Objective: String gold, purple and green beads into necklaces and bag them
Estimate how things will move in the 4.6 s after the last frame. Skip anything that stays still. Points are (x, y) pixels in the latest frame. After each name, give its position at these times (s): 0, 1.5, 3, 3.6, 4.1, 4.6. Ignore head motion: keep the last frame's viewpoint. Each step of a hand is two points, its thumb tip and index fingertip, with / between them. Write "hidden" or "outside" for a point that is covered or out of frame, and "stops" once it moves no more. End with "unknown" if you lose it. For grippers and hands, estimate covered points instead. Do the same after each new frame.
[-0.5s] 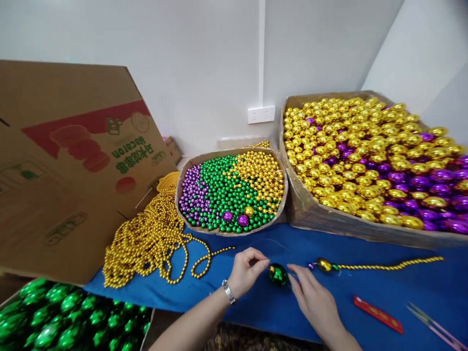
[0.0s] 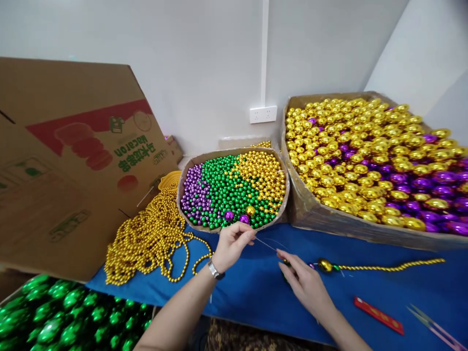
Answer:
gold bead necklace strand: (345, 268) (344, 270) (338, 269) stops
long beading needle: (266, 245) (269, 252) (269, 260) (269, 262) (260, 246) (255, 248)
purple oval bead: (244, 219) (244, 231) (248, 244) (249, 247) (275, 261) (270, 263)
left hand: (253, 232)/(254, 236) (243, 228)/(245, 220) (256, 248)/(247, 229) (257, 254)/(246, 231) (219, 223)/(218, 212) (212, 211)/(215, 208)
right hand: (285, 264)/(278, 253) (292, 274)/(286, 270) (285, 276)/(279, 272) (284, 276)/(276, 270) (288, 278)/(283, 270) (283, 277)/(278, 271)

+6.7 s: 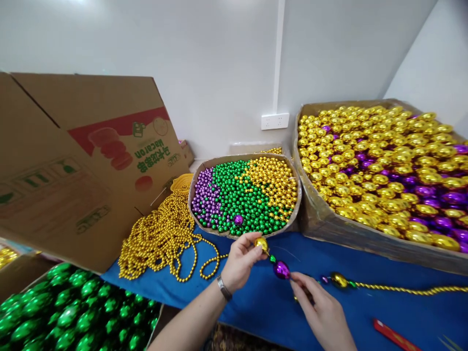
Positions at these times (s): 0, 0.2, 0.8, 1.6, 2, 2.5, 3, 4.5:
long beading needle: (276, 263) (276, 266) (276, 270) (277, 266) (276, 266) (274, 267) (273, 269) (266, 276)
purple oval bead: (282, 270) (283, 274) (281, 277) (283, 274) (283, 274) (280, 275) (279, 276) (274, 283)
gold oval bead: (261, 246) (259, 246) (261, 253) (266, 251) (265, 251) (262, 252) (261, 254) (255, 265)
small green bead: (273, 259) (274, 264) (273, 266) (275, 263) (274, 263) (272, 265) (271, 266) (265, 274)
small purple bead: hidden hidden hidden hidden hidden hidden (219, 207) (248, 259)
left hand: (262, 247)/(261, 235) (259, 247)/(257, 236) (262, 260)/(261, 242) (205, 211)/(208, 212) (215, 206)/(217, 203) (209, 209)/(212, 207) (218, 210)/(219, 205) (249, 253)/(249, 251)
right hand: (294, 285)/(289, 276) (294, 287)/(291, 274) (291, 285)/(291, 274) (292, 281)/(292, 273) (292, 283)/(293, 274) (289, 285)/(289, 274) (289, 285)/(289, 275) (284, 290)/(278, 279)

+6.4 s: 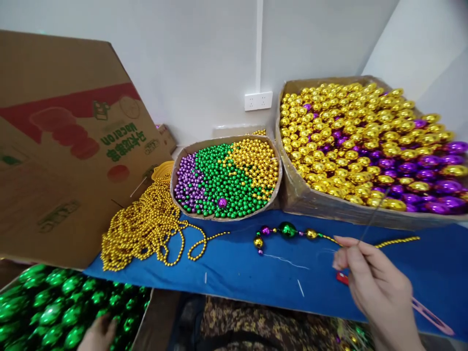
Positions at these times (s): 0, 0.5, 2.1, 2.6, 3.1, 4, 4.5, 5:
long beading needle: (371, 216) (319, 220) hidden (231, 263) (245, 262) (255, 263) (258, 264) (260, 264)
large green oval bead: hidden hidden (138, 270) (208, 239) (225, 246) (233, 251) (235, 252) (238, 254)
left hand: (117, 314)/(117, 308) (125, 306)/(110, 309) (129, 272)/(135, 264) (198, 231)/(207, 230) (217, 246)/(219, 233) (228, 261)/(230, 236) (232, 258)/(235, 235) (242, 270)/(237, 239)
right hand: (344, 249)/(333, 239) (314, 253)/(302, 245) unknown

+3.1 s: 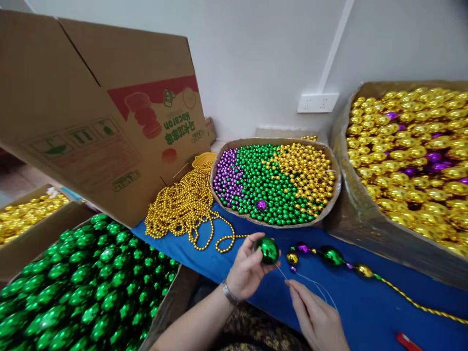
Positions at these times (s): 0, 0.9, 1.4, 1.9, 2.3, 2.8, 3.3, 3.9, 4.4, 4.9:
long beading needle: (282, 273) (293, 279) (296, 280) (299, 282) (300, 283) (292, 249) (314, 243) (305, 247) (302, 251) (326, 285)
large green oval bead: (267, 251) (279, 259) (282, 261) (287, 264) (285, 263) (315, 273) (344, 273) (339, 274) (335, 275) (327, 291)
left hand: (260, 248)/(260, 234) (272, 267)/(274, 242) (278, 266)/(279, 241) (290, 283)/(282, 248) (284, 275)/(280, 247) (295, 251)/(295, 230) (309, 196)/(315, 197) (297, 230)/(299, 227) (296, 235)/(299, 232) (311, 286)/(316, 286)
right hand: (295, 295)/(286, 282) (302, 295)/(293, 285) (306, 297)/(297, 286) (310, 297)/(302, 288) (315, 301)/(305, 290) (322, 296)/(314, 288) (347, 299)/(336, 290) (344, 301)/(333, 290) (342, 302)/(330, 288) (329, 302)/(320, 284)

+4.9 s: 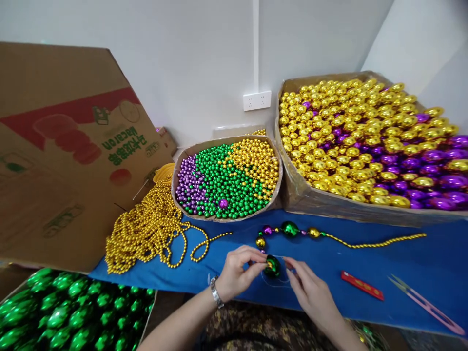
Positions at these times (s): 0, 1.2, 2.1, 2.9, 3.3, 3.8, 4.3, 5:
long beading needle: (281, 259) (346, 244) (271, 248) (271, 249) (274, 255) (270, 256) (271, 257) (263, 241)
purple oval bead: (223, 204) (223, 203) (244, 225) (248, 233) (250, 237) (251, 241) (252, 243) (278, 254)
large green oval bead: (272, 266) (251, 246) stops
left hand: (266, 266)/(270, 264) (237, 217)/(236, 202) (238, 220)/(242, 214) (248, 233)/(250, 221) (256, 246)/(253, 228) (259, 251)/(254, 232) (262, 255)/(256, 235) (221, 211)/(221, 201)
right hand: (287, 273)/(280, 260) (369, 263)/(355, 252) (293, 277)/(283, 268) (296, 276)/(284, 266) (301, 273)/(290, 262) (290, 272)/(280, 263) (288, 272)/(276, 264) (291, 272)/(281, 262)

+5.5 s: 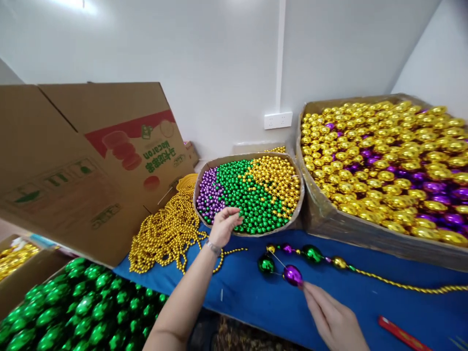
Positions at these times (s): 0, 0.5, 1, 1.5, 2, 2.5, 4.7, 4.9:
long beading needle: (278, 259) (282, 259) (299, 259) (327, 266) (333, 263) (317, 257) hidden (312, 272)
purple oval bead: (292, 275) (297, 275) (317, 278) (342, 284) (353, 288) (343, 285) hidden (321, 286)
small green bead: (241, 214) (268, 243) (288, 242) (324, 261) (340, 272) (330, 271) hidden (314, 275)
gold oval bead: hidden hidden hidden hidden hidden (300, 242) hidden (305, 260)
left hand: (239, 214)/(240, 210) (267, 238)/(271, 237) (286, 237)/(292, 237) (338, 242)/(344, 236) (374, 213)/(366, 208) (300, 239)/(303, 232) (233, 216)/(234, 212) (218, 210)/(216, 209)
right hand: (310, 296)/(298, 285) (317, 295)/(304, 285) (338, 302)/(322, 288) (365, 309)/(347, 293) (376, 317)/(358, 298) (364, 312)/(348, 293) unknown

